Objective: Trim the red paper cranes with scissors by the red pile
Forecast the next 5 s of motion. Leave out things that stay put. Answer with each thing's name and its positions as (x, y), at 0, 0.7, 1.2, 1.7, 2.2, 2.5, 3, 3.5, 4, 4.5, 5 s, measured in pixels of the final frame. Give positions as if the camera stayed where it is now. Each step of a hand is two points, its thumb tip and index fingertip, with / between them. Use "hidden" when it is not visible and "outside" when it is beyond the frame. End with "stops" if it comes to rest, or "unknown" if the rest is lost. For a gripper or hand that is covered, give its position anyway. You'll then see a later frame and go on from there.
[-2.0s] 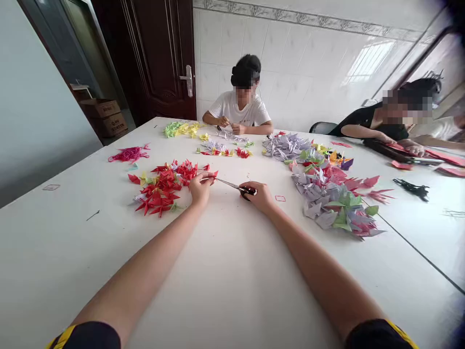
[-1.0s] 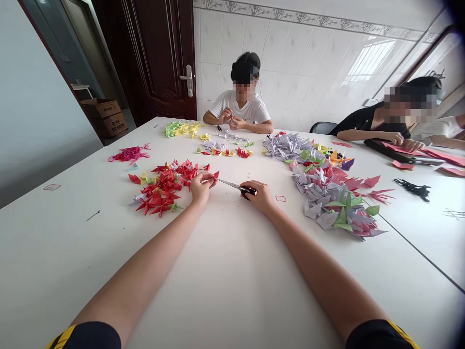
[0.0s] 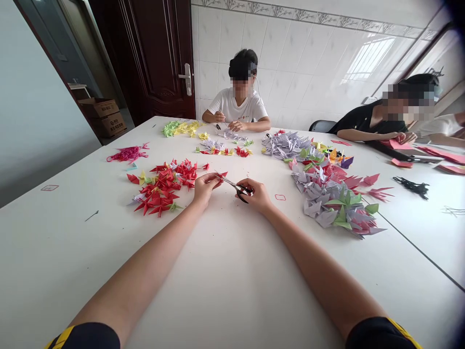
red paper crane: (221, 176) (220, 177) (220, 178) (221, 177) (222, 178) (222, 179) (223, 179) (223, 179) (214, 175) stops
left hand: (222, 178)/(220, 175) (221, 178)/(219, 175) (223, 178)/(219, 178) (223, 179)/(219, 177) (224, 180)/(221, 178) (224, 180)/(221, 178) (225, 180)/(221, 178) (224, 180)/(221, 178) (218, 176)/(213, 174) stops

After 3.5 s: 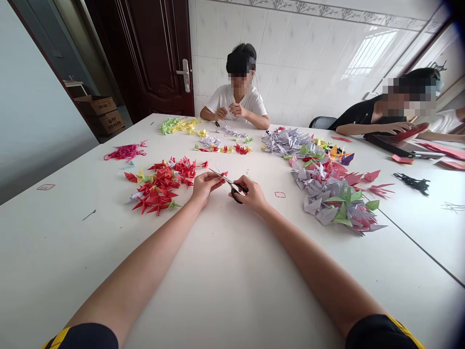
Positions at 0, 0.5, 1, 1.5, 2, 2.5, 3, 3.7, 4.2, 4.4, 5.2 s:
red paper crane: (222, 176) (212, 173) stops
left hand: (223, 178)/(220, 176) (217, 174)/(212, 172) (215, 173)/(210, 172) (214, 174)/(209, 172) (214, 175)/(208, 173) (214, 175)/(208, 173) (214, 172)/(212, 169) (213, 174)/(210, 171) stops
right hand: (231, 194)/(235, 186) (242, 191)/(243, 184) stops

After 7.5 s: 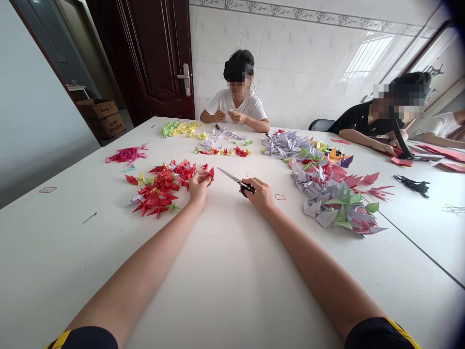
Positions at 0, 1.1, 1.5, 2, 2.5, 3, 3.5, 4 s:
black-handled scissors: (240, 181) (238, 186) (237, 190) (238, 190) (238, 188) (244, 190) (250, 181) (250, 180)
red paper crane: (209, 174) (210, 175) (210, 176) (211, 175) (212, 174) (219, 176) hidden hidden
left hand: (212, 178)/(209, 174) (211, 179)/(210, 172) (210, 178)/(208, 172) (211, 179)/(209, 172) (211, 178)/(209, 173) (203, 174)/(203, 173) (203, 174)/(204, 174) (221, 186)/(225, 186)
right hand: (245, 189)/(242, 183) (241, 193)/(240, 186) (239, 196)/(238, 191) (240, 195)/(238, 191) (241, 194)/(239, 190) (249, 196)/(246, 192) (246, 185)/(252, 186) (248, 185)/(252, 184)

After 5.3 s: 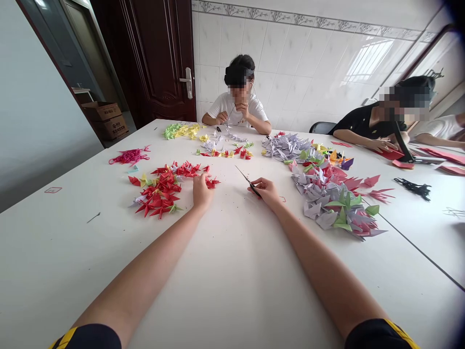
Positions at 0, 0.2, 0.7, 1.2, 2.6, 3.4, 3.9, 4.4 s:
black-handled scissors: (250, 182) (250, 183) (249, 183) (249, 183) (247, 186) (245, 186) stops
left hand: (210, 190)/(212, 177) (211, 188)/(213, 176) (217, 180)/(215, 177) (218, 178)/(210, 179) (219, 180)/(217, 181) (219, 177)/(220, 181) (219, 182)/(220, 179) (217, 182)/(220, 179)

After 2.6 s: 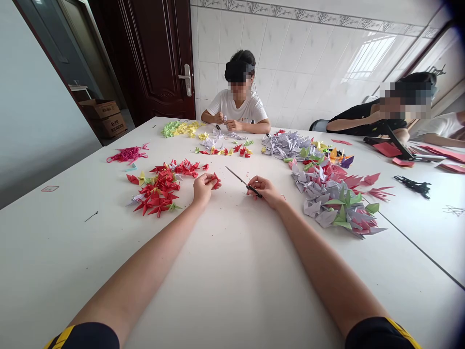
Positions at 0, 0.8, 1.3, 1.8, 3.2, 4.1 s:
black-handled scissors: (246, 184) (244, 184) (243, 186) (242, 187) (239, 190) (238, 189)

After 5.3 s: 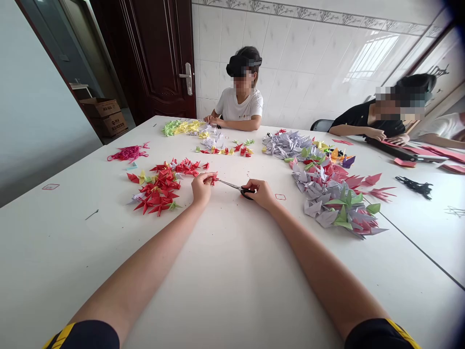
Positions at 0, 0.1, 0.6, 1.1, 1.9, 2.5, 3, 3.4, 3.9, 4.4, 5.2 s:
left hand: (210, 178)/(217, 174) (210, 178)/(217, 174) (212, 175)/(213, 173) (211, 177)/(212, 174) (219, 178)/(212, 170) (221, 178)/(213, 170) (222, 179)/(213, 170) (221, 180)/(213, 170) (222, 182)/(214, 171) (222, 181)/(213, 170) (208, 178)/(202, 172)
right hand: (245, 194)/(245, 191) (245, 194)/(245, 191) (246, 190)/(245, 187) (243, 193)/(243, 190) (237, 196)/(241, 191) (234, 197)/(240, 192) (234, 198)/(241, 192) (236, 197)/(240, 192) (234, 198)/(242, 192) (234, 198)/(241, 192) (238, 197)/(241, 193)

